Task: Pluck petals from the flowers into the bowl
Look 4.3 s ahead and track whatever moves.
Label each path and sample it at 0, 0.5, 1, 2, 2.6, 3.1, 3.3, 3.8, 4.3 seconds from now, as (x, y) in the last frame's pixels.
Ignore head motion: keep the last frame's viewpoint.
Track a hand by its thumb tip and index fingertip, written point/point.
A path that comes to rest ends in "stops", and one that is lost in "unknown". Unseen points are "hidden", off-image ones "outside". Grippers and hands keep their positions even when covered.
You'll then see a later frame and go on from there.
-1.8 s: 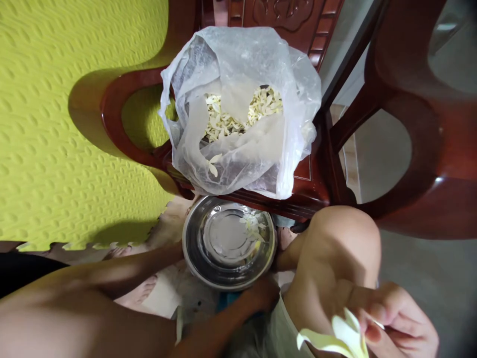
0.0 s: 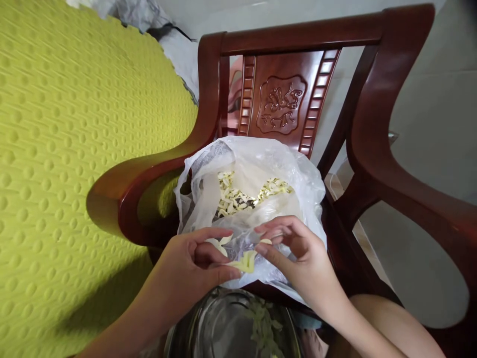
white flower with yellow center: (244, 262) (242, 260) (261, 248) (264, 259) (264, 286) (248, 238) (213, 223) (253, 310) hidden
left hand: (244, 268)/(233, 235) (246, 254)/(240, 242) (242, 246)/(222, 240) (233, 323)/(241, 295) (269, 274)/(263, 267) (217, 233)/(219, 243) (200, 230)/(205, 236) (241, 284)/(236, 311) (222, 250)/(221, 247)
right hand: (260, 244)/(269, 231) (256, 262)/(250, 258) (322, 210)/(319, 216) (266, 249)/(269, 228) (252, 270)/(260, 243) (277, 227)/(283, 226) (285, 216)/(295, 218) (251, 290)/(252, 286) (247, 261)/(251, 285)

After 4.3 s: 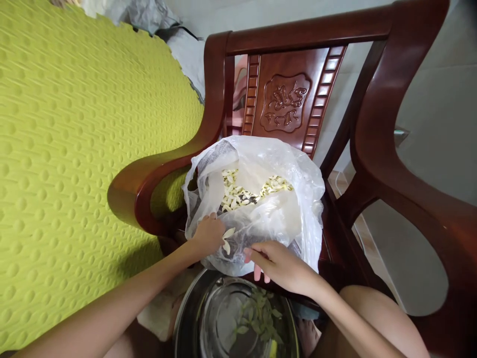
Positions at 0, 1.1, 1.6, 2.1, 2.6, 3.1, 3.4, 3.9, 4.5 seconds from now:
white flower with long petals: (227, 240) (254, 249) (258, 248) (263, 248) (264, 247) (269, 237) (272, 242) (267, 241) (265, 238)
left hand: (224, 242)/(224, 239) (247, 246)/(241, 248) (250, 247)/(256, 245) (258, 252)/(257, 260) (257, 251)/(264, 262) (246, 233)/(248, 231) (253, 245)/(249, 267) (245, 252)/(236, 270) (247, 248)/(243, 279)
right hand: (245, 250)/(249, 270) (251, 237)/(242, 237) (255, 229)/(254, 242) (260, 234)/(257, 241) (262, 237)/(258, 243) (274, 232)/(268, 237) (279, 228)/(272, 237) (255, 243)/(259, 246) (258, 242)/(256, 229)

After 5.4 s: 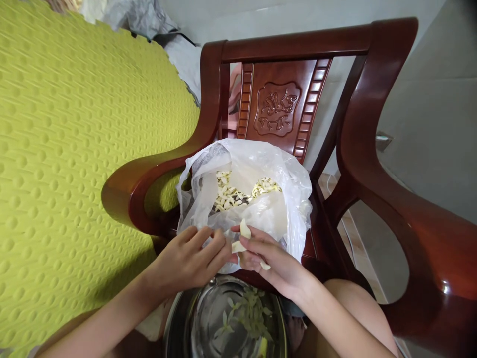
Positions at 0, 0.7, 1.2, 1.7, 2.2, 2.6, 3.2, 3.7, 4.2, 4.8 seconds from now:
white flower with long petals: (244, 240) (249, 230) (250, 229) (242, 217) (240, 224) (242, 227) (237, 230) (235, 238) (238, 225) (250, 233)
left hand: (228, 253)/(226, 245) (243, 233)/(221, 252) (232, 241)/(237, 224) (220, 227)/(223, 229) (227, 225)/(226, 228) (237, 232)/(229, 250) (232, 222)/(224, 253) (231, 232)/(209, 268) (220, 240)/(225, 237) (235, 251)/(241, 241)
right hand: (241, 236)/(234, 230) (243, 236)/(239, 226) (247, 223)/(245, 220) (259, 221)/(248, 204) (259, 219)/(257, 238) (262, 214)/(264, 234) (249, 227)/(245, 223) (249, 251)/(232, 253) (263, 215)/(249, 214) (253, 229)/(265, 218)

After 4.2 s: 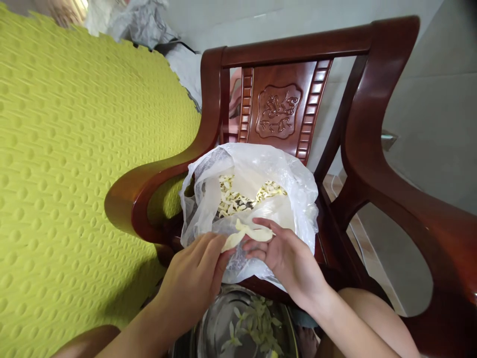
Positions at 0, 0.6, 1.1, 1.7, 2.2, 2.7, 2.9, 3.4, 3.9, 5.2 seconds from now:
white flower with long petals: (245, 234) (258, 242) (258, 257) (240, 243) (244, 230) (323, 212) (277, 228) (222, 215) (245, 235) (241, 242)
left hand: (227, 251)/(232, 247) (243, 263)/(248, 251) (250, 260)/(251, 262) (231, 241)/(233, 238) (226, 228)/(227, 230) (78, 174)/(77, 185) (161, 201)/(161, 197) (224, 213)/(219, 220) (237, 238)/(244, 229) (230, 247)/(229, 260)
right hand: (272, 223)/(256, 221) (262, 239)/(273, 226) (253, 250)/(280, 240) (260, 229)/(267, 229) (267, 216)/(276, 217) (328, 200)/(337, 213) (285, 214)/(291, 214) (228, 205)/(219, 210) (240, 218)/(245, 222) (237, 231)/(261, 250)

